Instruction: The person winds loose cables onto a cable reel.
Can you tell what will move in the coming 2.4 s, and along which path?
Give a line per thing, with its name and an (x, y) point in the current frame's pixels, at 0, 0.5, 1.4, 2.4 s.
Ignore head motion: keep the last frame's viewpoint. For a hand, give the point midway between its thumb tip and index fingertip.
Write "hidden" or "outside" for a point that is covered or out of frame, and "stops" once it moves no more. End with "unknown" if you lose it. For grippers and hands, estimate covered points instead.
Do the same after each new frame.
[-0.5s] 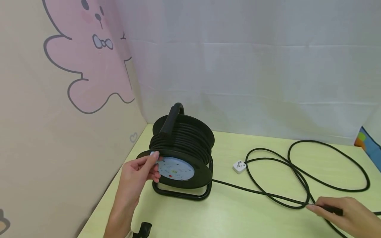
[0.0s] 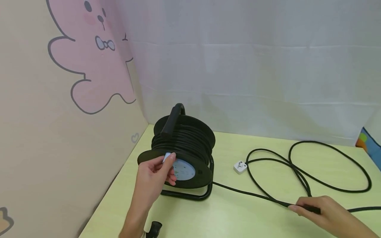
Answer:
black power cable with white plug: (295, 200) (286, 197) (281, 189) (296, 196)
left hand: (174, 162) (197, 170) (207, 189) (191, 191)
right hand: (293, 210) (276, 206) (266, 197) (311, 207)

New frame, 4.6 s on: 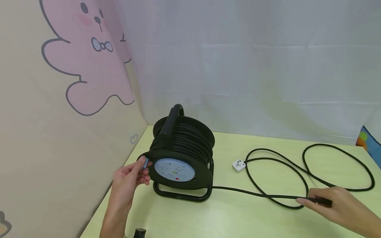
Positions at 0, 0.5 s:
black power cable with white plug: (298, 196) (287, 192)
left hand: (148, 160) (167, 159)
right hand: (305, 204) (278, 201)

